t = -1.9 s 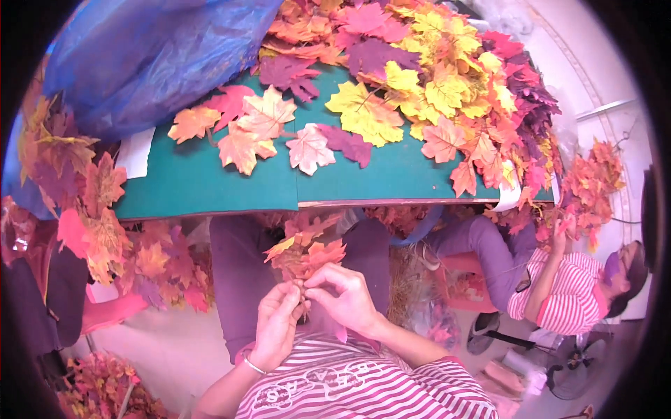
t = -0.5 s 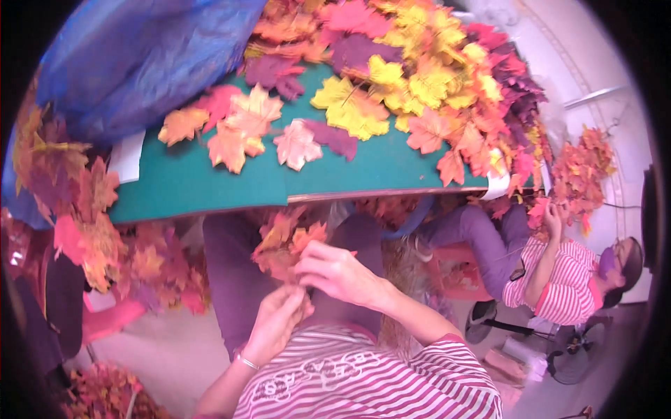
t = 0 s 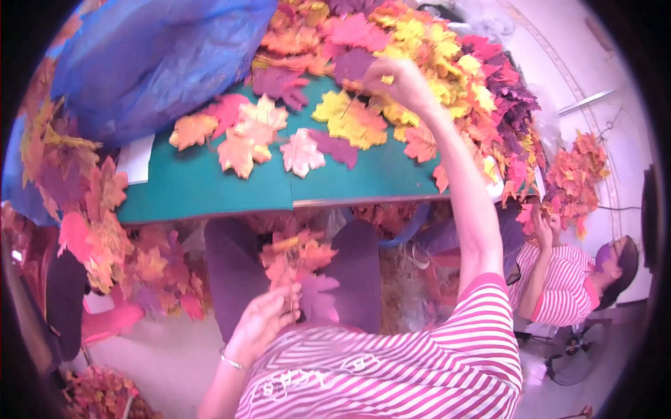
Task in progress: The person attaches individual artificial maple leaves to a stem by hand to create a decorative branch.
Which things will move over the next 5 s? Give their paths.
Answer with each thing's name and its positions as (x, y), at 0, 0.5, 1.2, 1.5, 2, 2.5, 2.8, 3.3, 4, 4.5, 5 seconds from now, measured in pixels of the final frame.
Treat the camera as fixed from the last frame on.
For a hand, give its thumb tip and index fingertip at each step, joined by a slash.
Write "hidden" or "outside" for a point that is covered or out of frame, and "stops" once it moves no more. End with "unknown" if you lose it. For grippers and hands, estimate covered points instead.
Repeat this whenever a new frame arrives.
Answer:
artificial maple branch with brown stem: (299, 267) (295, 269) (268, 280) (270, 276) (261, 278) (262, 274) (262, 275) (275, 275) (265, 274) (267, 274) (248, 276)
yellow speckled maple leaf sprig: (338, 107) (380, 85) (301, 342) (299, 339) (302, 341) (301, 338) (301, 339) (294, 339) (260, 274) (266, 262) (247, 264)
salmon-orange maple leaf sprig: hidden hidden hidden hidden hidden hidden hidden hidden (444, 170) (434, 158) (304, 337)
left hand: (282, 297)/(295, 289) (281, 296)/(294, 277) (273, 307)/(282, 297) (275, 306)/(280, 291) (275, 307)/(276, 299) (278, 301)/(277, 294) (280, 302)/(276, 295) (277, 306)/(286, 299) (275, 313)/(277, 304) (273, 300)/(275, 297) (262, 303)/(264, 302)
right hand: (373, 83)/(370, 76) (371, 51)/(372, 48) (293, 323)/(292, 316) (291, 315)/(295, 308) (294, 316)/(292, 309) (296, 312)/(293, 305) (293, 312)/(293, 306) (291, 306)/(295, 303) (450, 154)/(453, 153) (455, 136)/(454, 134) (293, 320)/(299, 314)

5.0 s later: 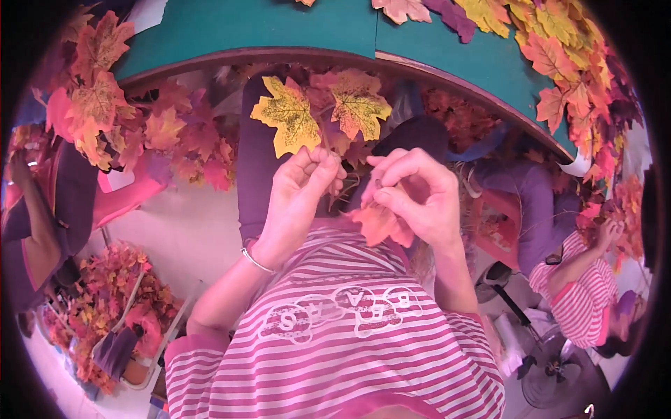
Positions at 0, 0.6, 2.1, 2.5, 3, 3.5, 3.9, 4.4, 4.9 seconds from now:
artificial maple branch with brown stem: (323, 124) (318, 123) (355, 143) (340, 128) (350, 141) (366, 148) (374, 142) (348, 136) (339, 132)
yellow speckled maple leaf sprig: (320, 113) (309, 110) (349, 137) (330, 111) (342, 118) (372, 123) (379, 122) (319, 127) (298, 130)
salmon-orange maple leaf sprig: (382, 222) (365, 205) (373, 199) (358, 177) (378, 173) (388, 189) (405, 178) (392, 130) (352, 117)
pink and purple maple leaf sprig: hidden hidden hidden hidden (450, 14) (332, 287) (358, 238) (378, 215) (370, 216)
left hand: (333, 163)/(334, 163) (330, 152)/(339, 158) (344, 167)/(351, 172) (337, 159)/(345, 140) (343, 177)/(350, 164) (353, 180)/(357, 174) (353, 185)/(359, 176) (348, 166)/(355, 164) (341, 158)/(349, 155)
right hand: (375, 194)/(385, 187) (359, 180)/(361, 165) (442, 61)/(449, 51) unknown

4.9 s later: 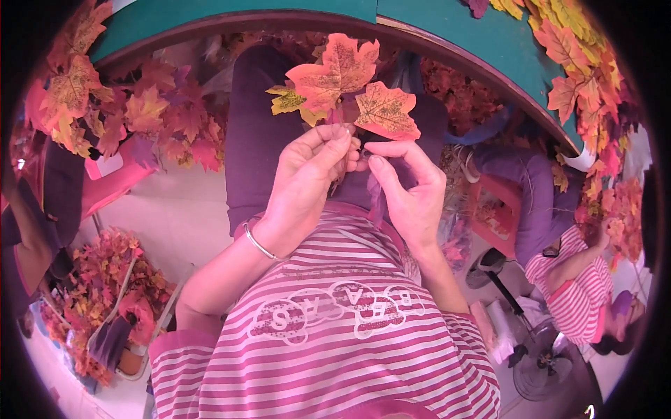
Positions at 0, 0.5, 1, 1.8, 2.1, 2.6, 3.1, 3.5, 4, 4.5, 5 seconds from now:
artificial maple branch with brown stem: (341, 105) (347, 98) (337, 105) (318, 136) (297, 107) (341, 106) (348, 110) (345, 110) (346, 114) (366, 127) (382, 107)
salmon-orange maple leaf sprig: (356, 89) (364, 90) (337, 108) (295, 125) (274, 109) (312, 108) hidden hidden hidden hidden hidden
pink and purple maple leaf sprig: (375, 197) (366, 185) (371, 194) (354, 155) (355, 130) (355, 82) (356, 104) (350, 106) (353, 118) (383, 107) (404, 80)
pale peach maple leaf: hidden hidden hidden outside (374, 246) (360, 199) (363, 187) (366, 191) (362, 194) (386, 173) (396, 150)
left hand: (343, 132)/(351, 130) (350, 132)/(359, 131) (340, 149)/(346, 142) (334, 181)/(339, 168) (317, 166)/(321, 146) (339, 148)/(345, 142) (352, 138)/(359, 130) (351, 137)/(356, 132) (356, 150)/(358, 141) (350, 151)/(368, 158) (362, 164)/(385, 168)
right hand: (373, 160)/(372, 151) (373, 152)/(373, 143) (366, 148)/(367, 123) unknown

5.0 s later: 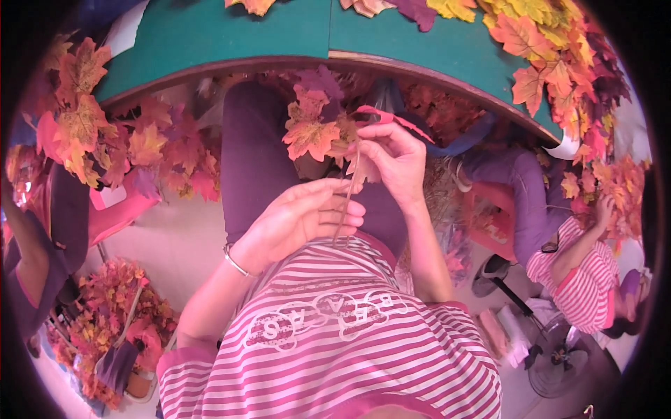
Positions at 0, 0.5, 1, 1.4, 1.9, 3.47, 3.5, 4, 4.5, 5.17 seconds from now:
artificial maple branch with brown stem: (346, 131) (340, 134) (358, 169) (356, 156) (352, 147) (330, 142) (330, 143) (351, 150) (368, 170) (370, 155)
pink and purple maple leaf sprig: (356, 105) (354, 107) (381, 130) (375, 117) (375, 145) (359, 120) (360, 121) (375, 136) (388, 186) (393, 154)
pale peach maple leaf: (363, 170) (360, 171) (374, 210) (371, 198) (335, 170) (324, 146) (324, 148) (337, 160) (346, 194) (355, 161)
small orange maple leaf: (528, 88) (528, 88) (528, 88) (528, 88) (528, 88) (328, 217) (328, 218) (332, 223) (351, 246) (359, 209)
left hand: (330, 186)/(354, 188) (325, 197)/(349, 195) (352, 259)/(375, 251) (336, 240)/(357, 227) (310, 184)/(317, 183) (306, 174)/(316, 165) (307, 174)/(317, 165) (322, 193)/(326, 190) (336, 230)/(338, 227) (339, 192)/(353, 193)
right hand: (360, 144)/(359, 132) (359, 144)/(359, 130) (380, 185)/(393, 141) (373, 171)/(380, 125) (544, 96)/(553, 94) (323, 190)/(327, 181) (324, 189)/(328, 181) (337, 194)/(340, 191) (576, 65)/(584, 62) (562, 53)/(567, 56)

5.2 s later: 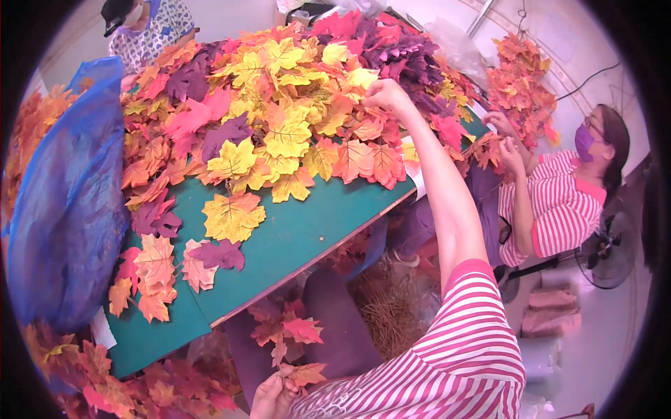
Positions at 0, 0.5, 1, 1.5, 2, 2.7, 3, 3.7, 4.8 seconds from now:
artificial maple branch with brown stem: (285, 340) (280, 347) (270, 344) (270, 327) (258, 343) (247, 345) (247, 347) (257, 347) (242, 349)
pink and purple maple leaf sprig: (300, 329) (296, 337) (283, 335) (274, 319) (267, 337) (254, 339) (255, 341) hidden hidden
small orange maple leaf: (307, 374) (303, 373) (295, 364) (286, 339) (285, 358) hidden hidden hidden hidden
yellow red-tipped maple leaf sprig: (362, 81) (351, 78) (354, 104) (312, 217) (313, 222) (280, 385) (279, 385) (255, 359) (244, 352)
left hand: (280, 376)/(293, 369) (279, 382)/(287, 365) (271, 367)/(278, 363) (263, 334)/(268, 328) (264, 357)/(270, 351) (257, 357)/(261, 354) (258, 358)/(260, 354) (279, 363)/(273, 348) (241, 369)/(238, 365)
right hand: (364, 104)/(369, 100) (353, 88)/(355, 83) (336, 70)/(332, 75) (295, 192)/(291, 181) (307, 226)/(308, 223) (279, 365)/(277, 356) (278, 363)/(277, 356) (274, 346)/(264, 336) (167, 110)/(171, 105)

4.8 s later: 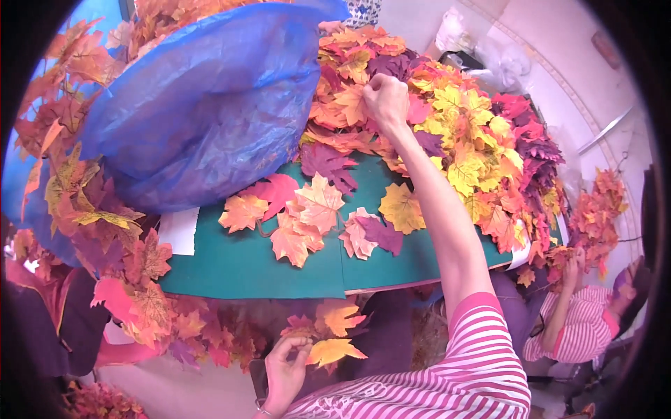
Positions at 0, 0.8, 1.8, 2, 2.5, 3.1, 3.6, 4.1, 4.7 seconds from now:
artificial maple branch with brown stem: (320, 330) (328, 334) (339, 329) (339, 330) (343, 333) (338, 334) (351, 338) (353, 332) (348, 332)
yellow red-tipped maple leaf sprig: (338, 335) (345, 336) (350, 327) (343, 324) (344, 324) (338, 324) (356, 333) (359, 317) (359, 307)
golden-orange maple leaf: (352, 104) (354, 100) (336, 406) (357, 378) (358, 381) (355, 379) (360, 377) (371, 360) (365, 356)
left hand: (307, 347)/(306, 343) (317, 348)/(315, 339) (336, 358)/(332, 345) (340, 349)/(337, 343) (335, 350)/(338, 344) (330, 348)/(334, 342) (343, 351)/(345, 344) (340, 361)/(351, 356) (330, 375)/(342, 366)
right hand: (369, 85)/(371, 84) (352, 104)/(361, 94) (313, 382)/(313, 372) (346, 363)/(354, 355) (353, 361)/(359, 354) (350, 358)/(349, 350) (352, 356)/(355, 352) (353, 341)/(344, 332) (350, 333)/(343, 323)

